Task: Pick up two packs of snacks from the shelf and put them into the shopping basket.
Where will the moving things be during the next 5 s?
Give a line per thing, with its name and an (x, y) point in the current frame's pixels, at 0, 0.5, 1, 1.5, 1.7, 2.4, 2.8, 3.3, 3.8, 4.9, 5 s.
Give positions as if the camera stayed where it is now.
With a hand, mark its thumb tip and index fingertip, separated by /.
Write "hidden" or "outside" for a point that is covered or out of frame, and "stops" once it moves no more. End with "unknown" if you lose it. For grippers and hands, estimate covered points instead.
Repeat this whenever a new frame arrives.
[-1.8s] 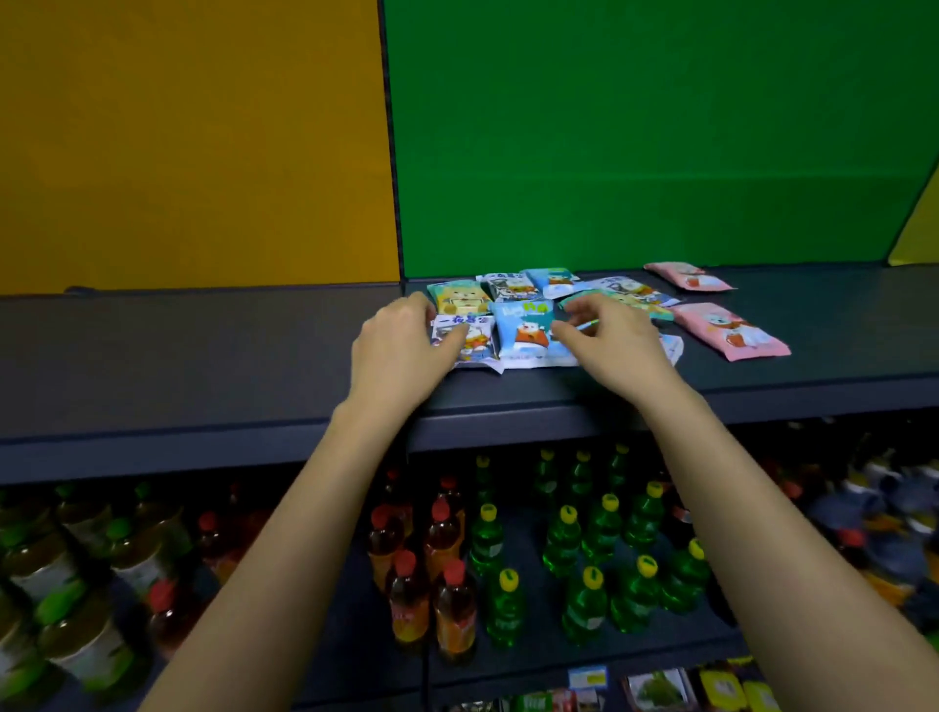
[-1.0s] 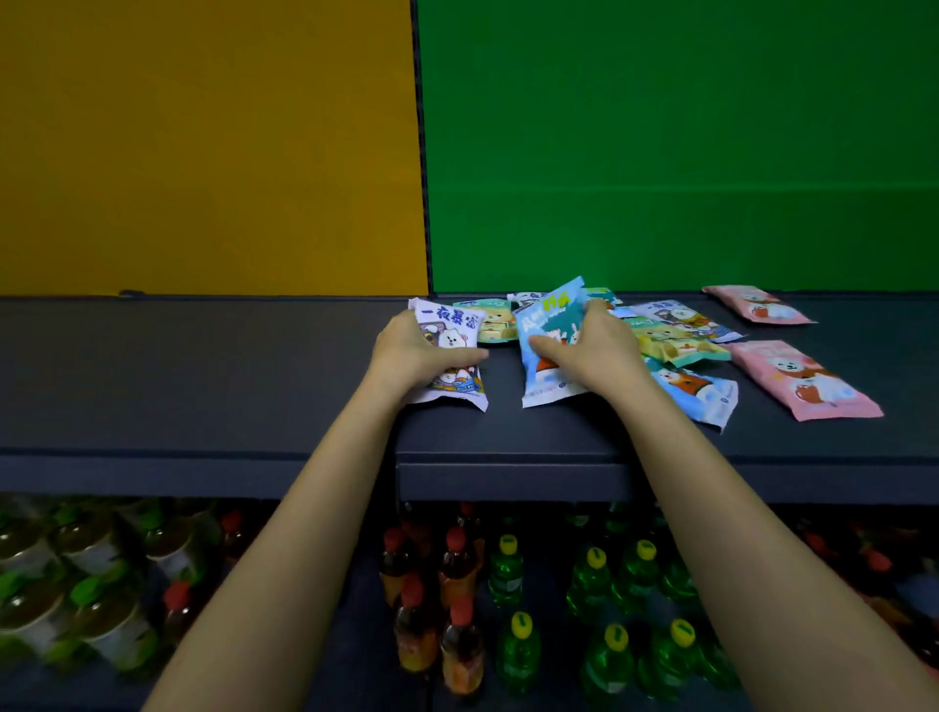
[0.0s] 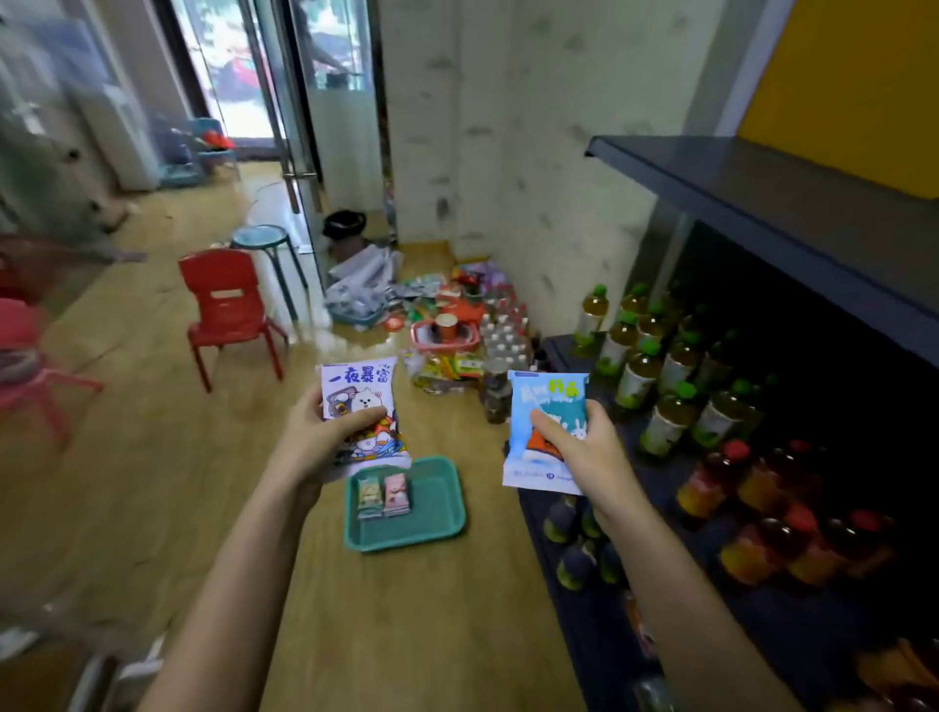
white and purple snack pack: (362, 417) (256, 414) (304, 435) (354, 489) (361, 494) (365, 493) stops
light blue snack pack: (546, 430) (414, 396) (401, 403) (395, 474) (393, 482) stops
left hand: (383, 417)/(373, 393) (256, 396)/(261, 387) (305, 416)/(305, 415) (353, 477)/(350, 474) (361, 486)/(358, 484) (361, 481)/(351, 478) (336, 403)/(334, 404) (327, 265)/(327, 267) (406, 245)/(406, 245) outside outside
right hand: (532, 411)/(546, 401) (405, 386)/(415, 378) (395, 399)/(400, 389) (395, 467)/(397, 465) (391, 477)/(397, 476) (393, 477)/(402, 475) (414, 400)/(414, 400) (470, 288)/(474, 284) (559, 369)/(578, 361) unknown

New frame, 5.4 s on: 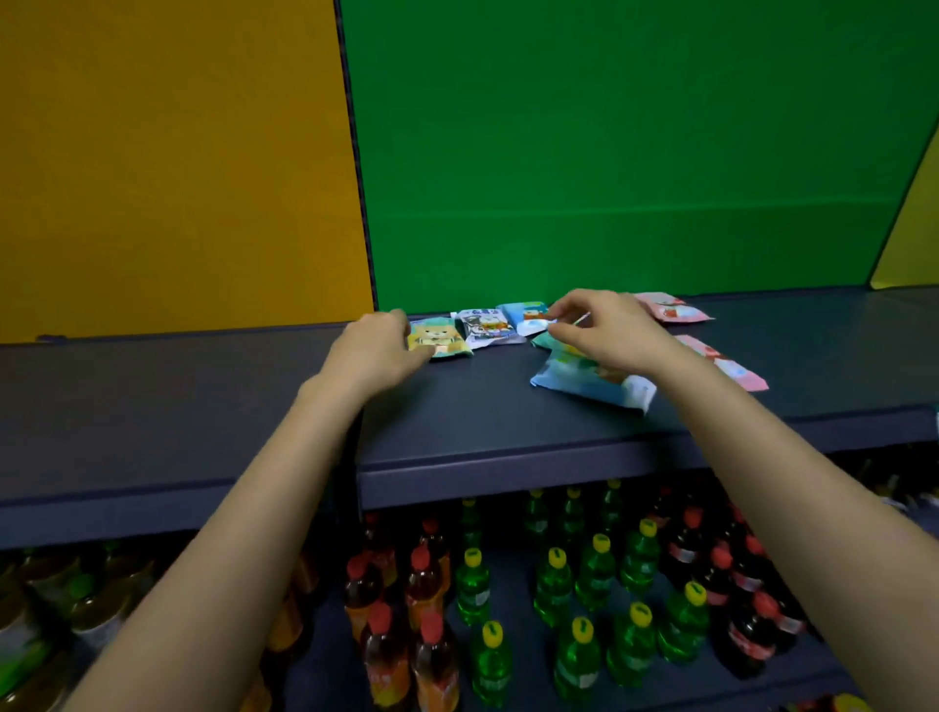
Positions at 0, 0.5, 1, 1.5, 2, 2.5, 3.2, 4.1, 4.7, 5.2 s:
green and yellow bear snack pack: (436, 338) (443, 336) (414, 321) (338, 328) hidden hidden hidden hidden hidden hidden
white and purple snack pack: (487, 326) (483, 323) (469, 326) (535, 310) (286, 563) hidden hidden outside outside outside
left hand: (433, 342)/(403, 339) (467, 329)/(403, 320) (438, 329)/(410, 324) (360, 324)/(331, 311) outside unknown
right hand: (549, 327)/(545, 324) (484, 311)/(512, 330) (456, 332)/(477, 334) (519, 301)/(522, 301) (272, 556)/(268, 535) unknown

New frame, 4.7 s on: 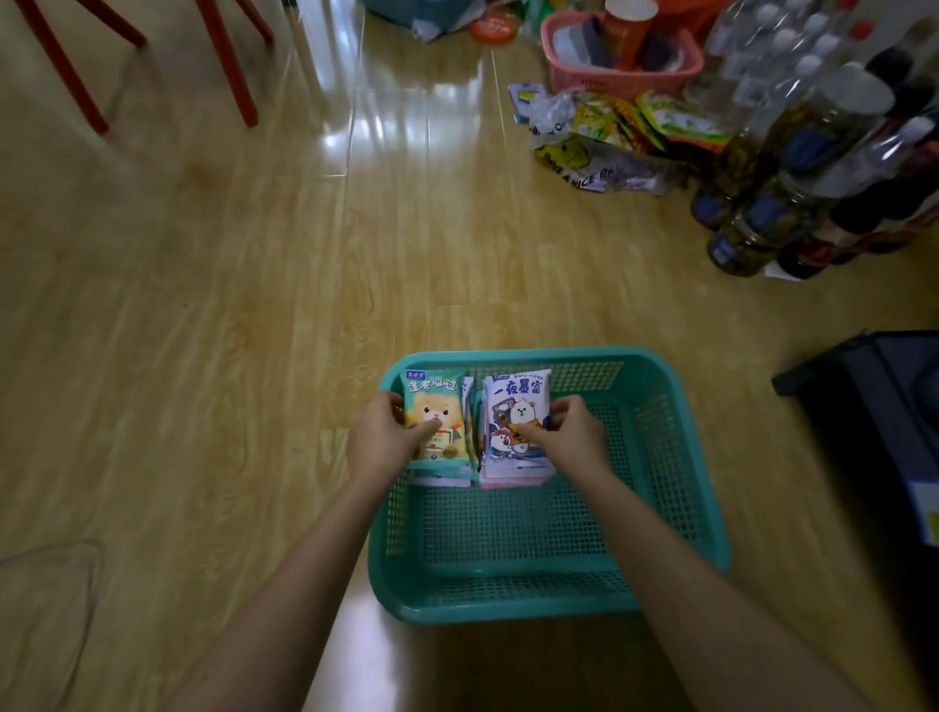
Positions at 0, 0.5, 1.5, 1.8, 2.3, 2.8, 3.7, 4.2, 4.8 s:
green and yellow bear snack pack: (437, 420) (448, 436) stops
right hand: (515, 421)/(546, 411) (555, 408)/(571, 398) unknown

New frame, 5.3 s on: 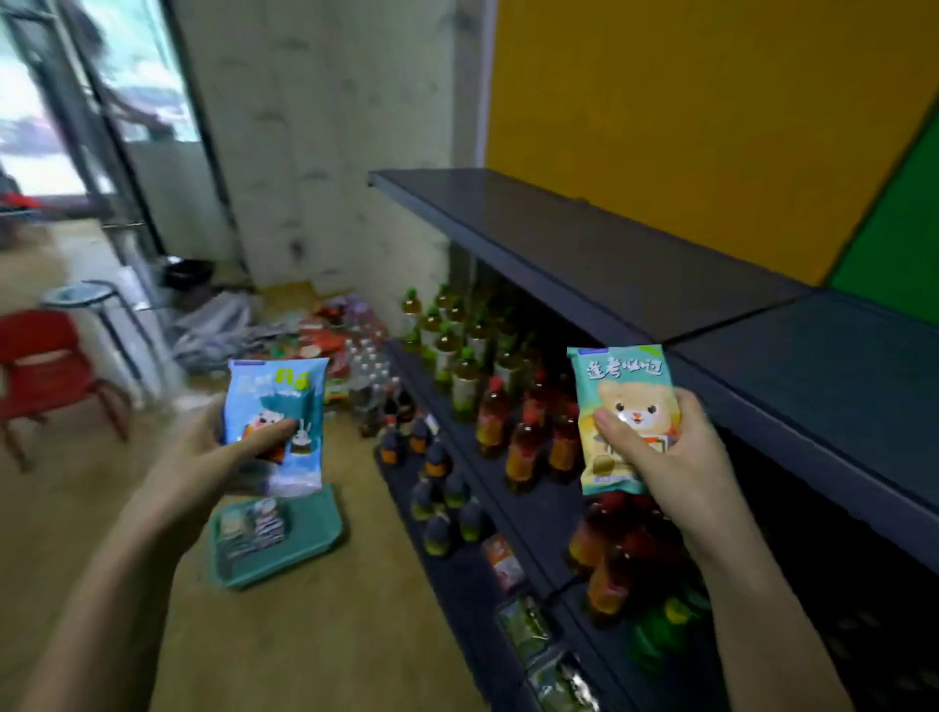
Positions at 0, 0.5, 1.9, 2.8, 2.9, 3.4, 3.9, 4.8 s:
light blue snack pack: (276, 424) outside (217, 506) (229, 512) stops
green and yellow bear snack pack: (627, 417) (289, 419) (257, 494) (262, 504) stops
left hand: (294, 427)/(295, 405) outside (223, 504)/(219, 508) (213, 509)/(210, 510) (202, 494)/(202, 496) (152, 326)/(151, 331) (203, 272)/(204, 273) (439, 450)/(445, 441)
right hand: (591, 415)/(625, 399) (266, 424)/(288, 409) (255, 493)/(259, 492) (265, 491)/(275, 487) (269, 471)/(274, 468) (288, 316)/(293, 315) (311, 324)/(325, 318) outside

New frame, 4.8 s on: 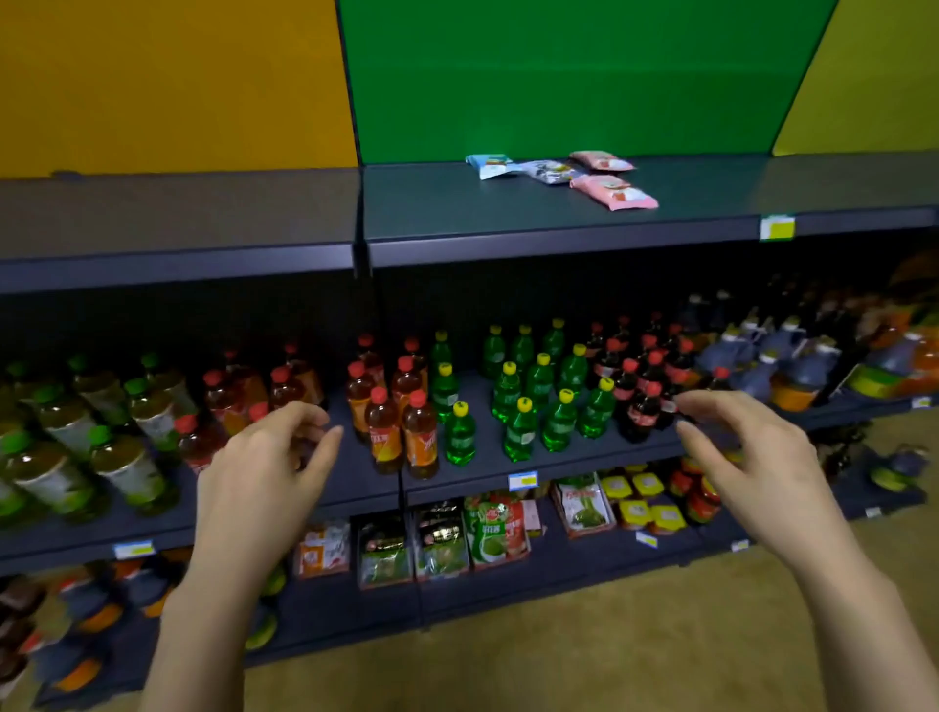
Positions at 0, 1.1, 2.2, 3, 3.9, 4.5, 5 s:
light blue snack pack: (491, 164) (514, 151) (464, 123) outside outside outside outside
lavender snack pack: (547, 172) (572, 152) (613, 103) (134, 575) outside outside outside
left hand: (337, 429)/(328, 423) (513, 153)/(474, 162) (469, 120)/(448, 119) outside outside outside outside
right hand: (679, 423)/(671, 397) (570, 148)/(580, 158) (589, 116)/(585, 103) (135, 579)/(102, 573) outside outside outside

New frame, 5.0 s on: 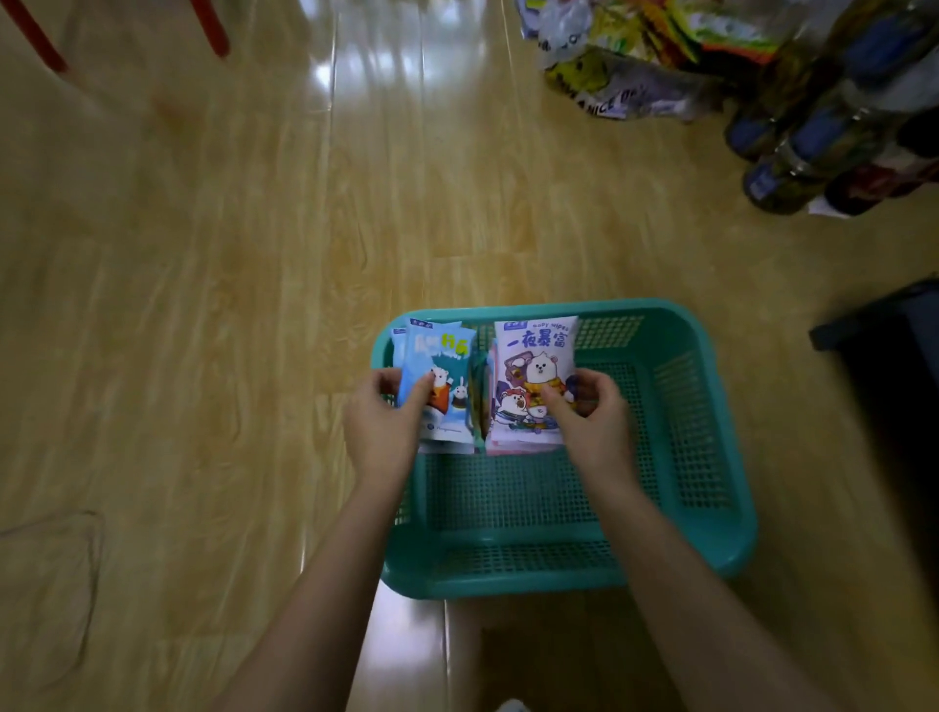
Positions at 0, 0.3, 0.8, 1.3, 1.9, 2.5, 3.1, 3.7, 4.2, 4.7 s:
light blue snack pack: (437, 382) (438, 383) (431, 363) (431, 363) hidden hidden hidden hidden hidden hidden
lavender snack pack: (533, 382) (530, 383) (575, 371) (575, 371) hidden hidden hidden hidden hidden hidden
left hand: (430, 372)/(411, 379) (419, 375)/(387, 371) unknown

